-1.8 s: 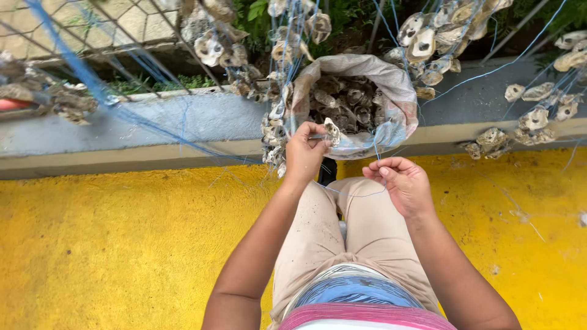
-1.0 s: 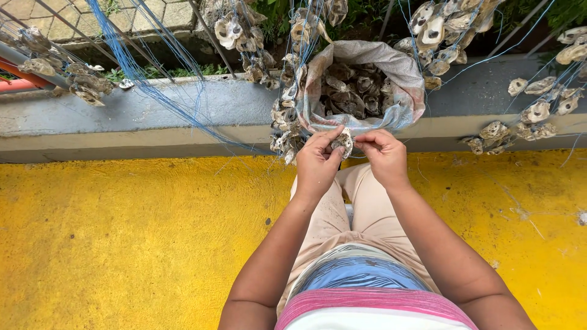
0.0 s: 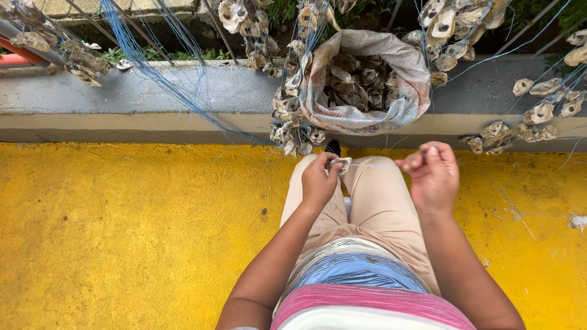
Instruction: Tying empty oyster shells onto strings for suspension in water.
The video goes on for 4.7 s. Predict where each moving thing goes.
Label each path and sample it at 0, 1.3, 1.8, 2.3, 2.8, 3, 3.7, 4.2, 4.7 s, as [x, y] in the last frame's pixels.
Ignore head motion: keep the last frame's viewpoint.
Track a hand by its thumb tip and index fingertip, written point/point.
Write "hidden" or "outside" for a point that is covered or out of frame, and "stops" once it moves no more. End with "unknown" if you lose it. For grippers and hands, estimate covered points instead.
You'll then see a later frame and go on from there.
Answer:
small oyster shell: [340, 165] [335, 182] [334, 198] [326, 197] [324, 207] [326, 207] [325, 206] [341, 233] [366, 255]
blue string with shells tied on: [369, 166] [336, 158] [342, 168] [335, 165] [334, 171] [333, 171] [337, 167] [357, 195] [386, 224]
left hand: [338, 163]/[337, 157] [333, 184]/[331, 167] [327, 201]/[337, 185] [330, 192]/[333, 187] [329, 209]/[329, 201] [329, 208]/[331, 203] [329, 205]/[330, 194] [342, 232]/[346, 226] [377, 249]/[383, 236]
right hand: [433, 147]/[427, 149] [349, 195]/[347, 192] [346, 189]/[348, 185] [350, 186]/[346, 178] [344, 190]/[342, 184] [336, 182]/[335, 178] [339, 188]/[337, 185] [362, 235]/[352, 231] outside

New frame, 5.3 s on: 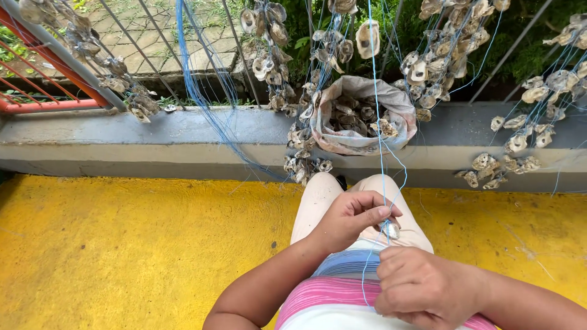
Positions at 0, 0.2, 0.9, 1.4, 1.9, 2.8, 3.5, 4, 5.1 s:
small oyster shell: [390, 229] [374, 229] [346, 200] [316, 173] [338, 163] hidden hidden hidden [363, 119]
blue string with shells tied on: [383, 188] [380, 188] [356, 176] [345, 183] [334, 150] [330, 159] [398, 127] [390, 173] [363, 135]
left hand: [384, 210]/[396, 213] [385, 206]/[387, 209] [356, 197]/[358, 202] [326, 169]/[326, 168] [338, 156]/[340, 157] [295, 139]/[298, 143] [361, 90]/[360, 90] [378, 117]/[377, 117] [342, 127]/[343, 124]
right hand: [390, 307]/[388, 310] [389, 307]/[385, 309] [392, 222]/[386, 229] [454, 187]/[451, 187] [350, 172]/[352, 159] [367, 173]/[368, 171] [517, 151]/[508, 165] [435, 167]/[433, 175] [367, 136]/[367, 132]

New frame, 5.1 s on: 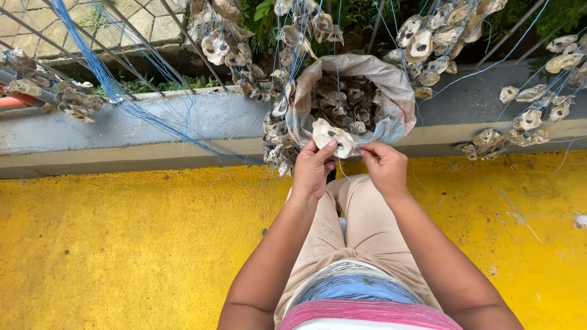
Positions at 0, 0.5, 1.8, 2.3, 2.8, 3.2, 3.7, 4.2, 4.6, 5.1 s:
large white oyster shell: [333, 138] [343, 151] [347, 193] [350, 198] [350, 196] [359, 198] [347, 195] [350, 196] [353, 199] [360, 203]
blue string with shells tied on: [358, 148] [368, 157] [356, 222] [356, 159] [352, 167] [354, 163] [355, 161] [359, 158] [363, 157] [358, 169]
left hand: [332, 142]/[332, 137] [344, 155]/[344, 152] [347, 190]/[350, 184] [352, 199]/[354, 188] [348, 195]/[351, 186] [354, 199]/[356, 183] [348, 190]/[348, 188] [354, 187]/[352, 189] [359, 190]/[357, 190] [361, 193]/[366, 186]
right hand: [364, 150]/[363, 145] [368, 158]/[362, 148] [373, 256]/[366, 256] [363, 156]/[367, 155] [354, 176]/[355, 175] [353, 174]/[360, 172] [362, 167]/[367, 162] [361, 175]/[360, 167] [364, 173]/[366, 167] [384, 171]/[381, 177]

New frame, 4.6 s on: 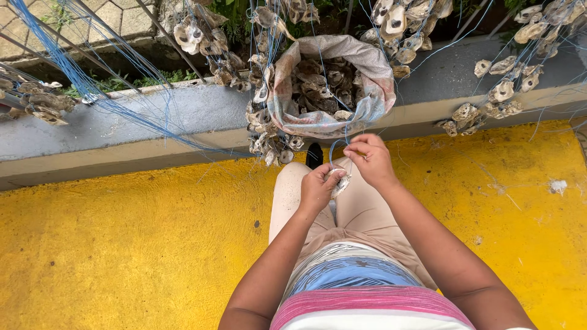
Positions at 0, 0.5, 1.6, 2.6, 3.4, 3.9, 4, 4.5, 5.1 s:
large white oyster shell: [338, 181] [345, 185] [329, 181] [338, 205] [332, 208] [322, 207] [321, 207] [312, 206] [323, 190]
blue string with shells tied on: [346, 138] [341, 151] [339, 170] [321, 156] [314, 167] [313, 167] [319, 165] [329, 161] [323, 161]
left hand: [344, 171]/[342, 172] [346, 174]/[351, 167] [323, 157]/[325, 161] [332, 174]/[337, 167] [325, 182]/[333, 187] [324, 187]/[322, 184] [325, 187]/[326, 186] [323, 182]/[324, 188] [327, 182]/[321, 171]
right hand: [348, 154]/[349, 148] [367, 151]/[365, 157] [381, 175]/[377, 182] [334, 151]/[329, 158] [336, 192]/[330, 188] [340, 168]/[334, 167] [338, 171]/[332, 169] [330, 174]/[327, 177] [333, 177]/[333, 177]

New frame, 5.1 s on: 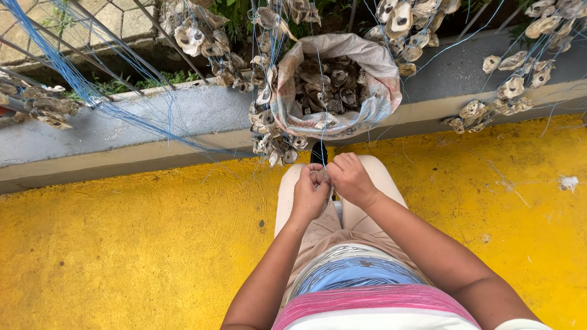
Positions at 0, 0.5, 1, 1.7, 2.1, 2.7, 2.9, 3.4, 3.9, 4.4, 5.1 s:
large white oyster shell: [323, 188] [336, 206] [335, 202] [340, 184] [330, 193] [324, 205] [314, 210] [289, 220] hidden hidden hidden
blue string with shells tied on: [323, 159] [337, 156] [335, 155] [333, 167] [333, 172] [333, 178] [333, 181] [279, 164] hidden hidden hidden
bunch of strung oyster shells: [264, 119] [264, 119] [264, 119] [264, 119] [264, 119] [264, 119] [264, 119] [264, 119] [264, 119] [264, 119] [274, 44]
left hand: [327, 180]/[321, 169] [320, 181]/[320, 187] [328, 178]/[328, 181] [330, 188]/[329, 198] [326, 184]/[327, 196] [314, 194]/[316, 207] [322, 201]/[322, 214] [271, 204]/[276, 214] [245, 173]/[232, 155] [250, 140]/[255, 135] [300, 36]/[261, 9]
right hand: [333, 175]/[333, 175] [340, 180]/[341, 175] [335, 177]/[335, 173] [331, 133]/[321, 136] [326, 130]/[320, 135] [339, 140]/[331, 142] [335, 137]/[329, 139] [283, 183]/[278, 185] [249, 223]/[241, 222] [308, 130]/[308, 103] [326, 125]/[319, 116]

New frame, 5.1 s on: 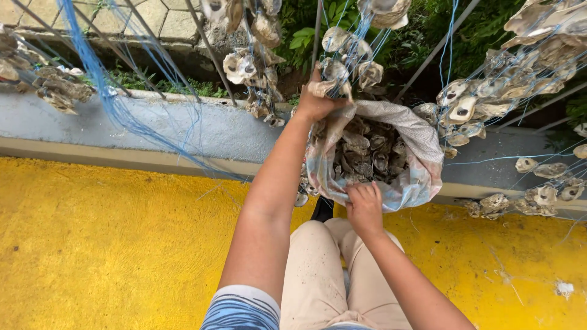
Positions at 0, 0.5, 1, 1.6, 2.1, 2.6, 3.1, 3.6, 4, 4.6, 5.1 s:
bunch of strung oyster shells: [321, 103] [328, 102] [285, 152] [293, 152] [280, 163] [271, 158] [276, 157] [275, 148] [277, 152] [295, 141] [293, 143]
left hand: [351, 103]/[316, 60] [352, 97]/[339, 88] [298, 119]/[287, 109] [309, 113]/[301, 102] [286, 126]/[282, 106] [290, 129]/[292, 107] [286, 117]/[292, 106] [281, 111]/[280, 114] [280, 115]/[277, 118] [289, 76]/[292, 64] [214, 147]/[216, 162]
right hand: [350, 199]/[346, 188] [350, 200]/[345, 189] [358, 180]/[360, 172] [349, 192]/[352, 176] [323, 202]/[318, 186] [266, 207]/[270, 169] [245, 210]/[257, 170] [289, 194]/[280, 180] [295, 172]/[303, 153] [299, 192]/[298, 171] [304, 209]/[298, 196]

